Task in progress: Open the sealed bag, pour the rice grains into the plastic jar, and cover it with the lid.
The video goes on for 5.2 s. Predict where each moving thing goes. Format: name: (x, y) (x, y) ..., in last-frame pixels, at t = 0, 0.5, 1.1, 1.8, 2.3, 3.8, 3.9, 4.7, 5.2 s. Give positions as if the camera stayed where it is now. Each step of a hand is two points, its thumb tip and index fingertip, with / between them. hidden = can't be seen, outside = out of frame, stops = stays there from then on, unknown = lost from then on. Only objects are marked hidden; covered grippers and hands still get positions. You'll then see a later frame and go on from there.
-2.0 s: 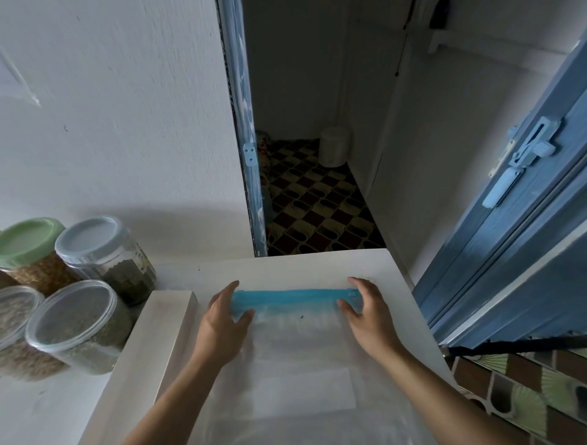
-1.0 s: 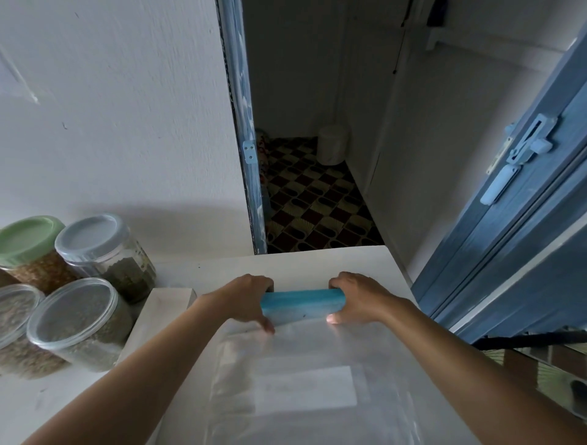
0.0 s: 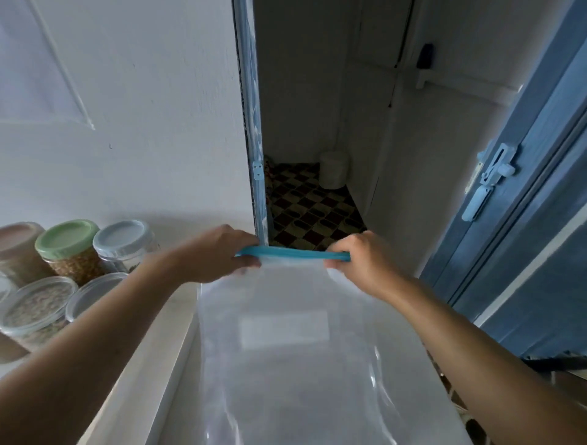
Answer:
stack of clear zip bags with blue seals: (289, 353) (274, 304) (275, 351) (285, 354) (300, 363) (295, 374) (296, 374) (297, 374) (296, 365)
left hand: (261, 260)/(254, 258) (244, 195)/(239, 197) (246, 211)/(217, 220) (268, 281)/(264, 270) (297, 339)/(295, 319) outside/(285, 393) outside/(276, 421) outside (244, 413)/(240, 426)
right hand: (324, 262)/(324, 258) (330, 201)/(327, 196) (340, 230)/(351, 219) (318, 288)/(323, 280) (318, 279)/(315, 277) outside/(312, 428) outside/(310, 420) outside/(336, 439) (336, 408)/(353, 421)

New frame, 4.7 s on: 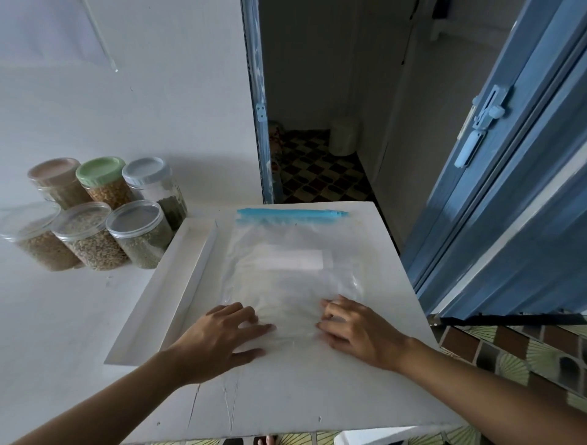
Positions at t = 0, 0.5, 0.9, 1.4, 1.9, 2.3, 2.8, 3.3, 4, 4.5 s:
stack of clear zip bags with blue seals: (292, 277) (291, 270) (288, 269) (289, 268) (287, 264) (284, 261) (286, 262) (286, 269) (287, 275) (288, 277)
left hand: (263, 349)/(273, 327) (248, 301)/(245, 311) (246, 298)/(236, 304) (247, 292)/(257, 282) (244, 267)/(250, 267) (241, 267)/(248, 258) (221, 312)/(264, 305) (242, 334)/(266, 328) (251, 354)/(258, 344) (249, 339)/(253, 317)
right hand: (321, 330)/(321, 326) (321, 301)/(335, 312) (322, 292)/(323, 299) (314, 294)/(317, 292) (316, 283)/(321, 271) (318, 275)/(316, 257) (330, 294)/(298, 291) (328, 305)/(297, 300) (310, 359)/(299, 317) (320, 331)/(320, 333)

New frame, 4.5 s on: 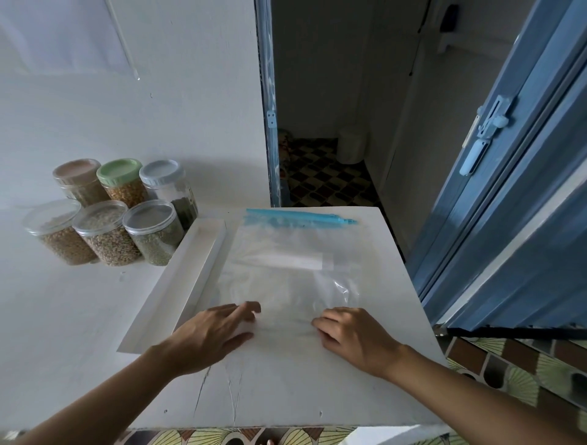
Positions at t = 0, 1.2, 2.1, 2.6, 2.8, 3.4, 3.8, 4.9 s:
stack of clear zip bags with blue seals: (293, 275) (293, 271) (294, 268) (293, 261) (293, 260) (293, 259) (294, 255) (294, 260)
left hand: (254, 334)/(259, 313) (259, 305)/(257, 298) (262, 314)/(263, 313) (266, 292)/(257, 293) (266, 295)/(253, 288) (260, 299)/(262, 296) (262, 283)/(258, 285) (266, 293)/(264, 289)
right hand: (323, 329)/(323, 331) (332, 310)/(332, 314) (320, 319)/(328, 319) (321, 292)/(324, 287) (325, 292)/(326, 294) (327, 298)/(329, 297) (331, 285)/(335, 288) (332, 291)/(335, 290)

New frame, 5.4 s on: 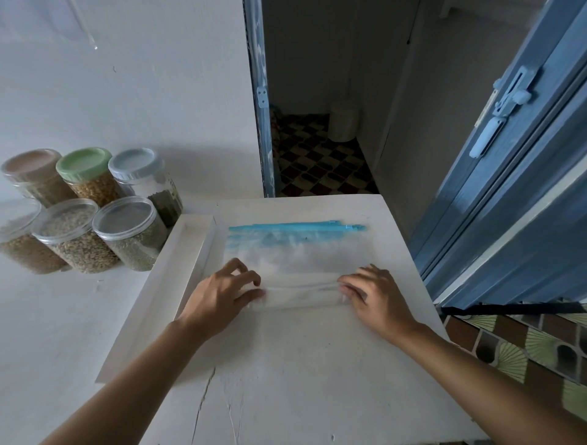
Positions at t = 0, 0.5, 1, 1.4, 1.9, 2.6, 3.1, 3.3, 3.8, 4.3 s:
stack of clear zip bags with blue seals: (297, 266) (299, 265) (301, 262) (303, 261) (301, 259) (297, 250) (298, 247) (296, 247) (298, 242) (297, 238)
left hand: (263, 289)/(258, 285) (273, 301)/(261, 295) (272, 293)/(271, 284) (274, 279)/(273, 271) (271, 275)/(265, 276) (271, 261)/(267, 258) (267, 253)/(263, 255) (273, 267)/(264, 256) (272, 247)/(265, 243) (268, 242)/(264, 239)
right hand: (343, 287)/(341, 286) (341, 286)/(352, 279) (359, 289)/(362, 276) (365, 276)/(359, 271) (346, 282)/(343, 270) (342, 258)/(344, 258) (337, 247)/(340, 249) (335, 249)/(338, 243) (339, 241)/(340, 240) (338, 235)/(343, 237)

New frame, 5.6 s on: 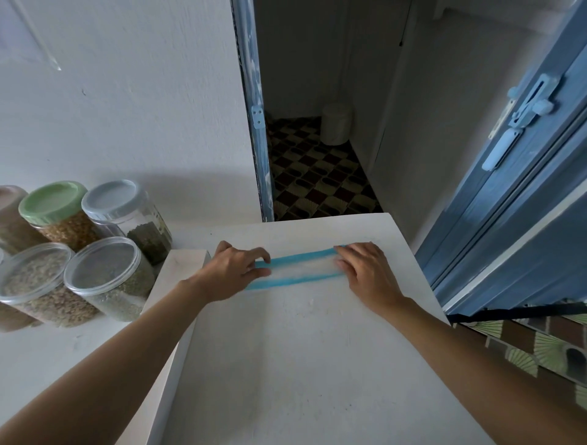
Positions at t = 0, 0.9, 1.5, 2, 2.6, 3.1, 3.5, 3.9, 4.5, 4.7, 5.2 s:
stack of clear zip bags with blue seals: (299, 270) (307, 271) (310, 278) (303, 277) (304, 271) (303, 269) (302, 266) (304, 262) (299, 267) (276, 270) (159, 316)
left hand: (269, 267)/(269, 259) (278, 286)/(272, 268) (273, 295)/(277, 274) (270, 290)/(280, 271) (278, 278)/(285, 259) (275, 284)/(285, 264) (287, 277)/(292, 246) (286, 269)/(299, 248) (269, 287)/(294, 253) (242, 299)/(266, 259) (135, 373)/(131, 322)
right hand: (342, 259)/(338, 250) (338, 277)/(340, 261) (342, 281)/(346, 278) (333, 290)/(331, 264) (332, 272)/(335, 266) (334, 270)/(330, 268) (333, 263)/(323, 251) (331, 268)/(322, 246) (328, 273)/(316, 250) (311, 273)/(295, 251) (193, 290)/(169, 275)

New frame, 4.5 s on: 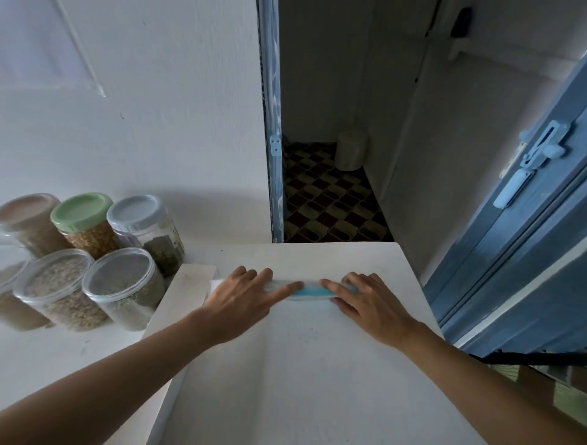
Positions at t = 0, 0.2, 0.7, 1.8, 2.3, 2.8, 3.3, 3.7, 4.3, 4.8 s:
stack of clear zip bags with blue seals: (305, 291) (281, 293) (165, 329) (245, 340) (246, 328) (269, 312) (250, 328) (247, 330) (249, 326) (225, 342)
long white cardboard tray: (174, 312) (174, 312) (174, 312) (248, 351) (247, 343) (270, 327) (251, 334) (233, 342) (233, 338) (223, 339)
left hand: (274, 309)/(300, 277) (246, 319)/(273, 281) (136, 385)/(139, 333) (206, 367)/(229, 326) (218, 346)/(239, 316) (243, 336)/(257, 303) (235, 359)/(242, 323) (255, 336)/(256, 318) (260, 329)/(269, 296) (257, 329)/(264, 309)
right hand: (333, 299)/(323, 276) (315, 298)/(302, 275) (200, 306)/(179, 290) (277, 336)/(274, 329) (277, 323)/(266, 309) (304, 307)/(286, 288) (283, 315)/(261, 295) (270, 326)/(268, 298) (309, 296)/(314, 274) (304, 305)/(297, 291)

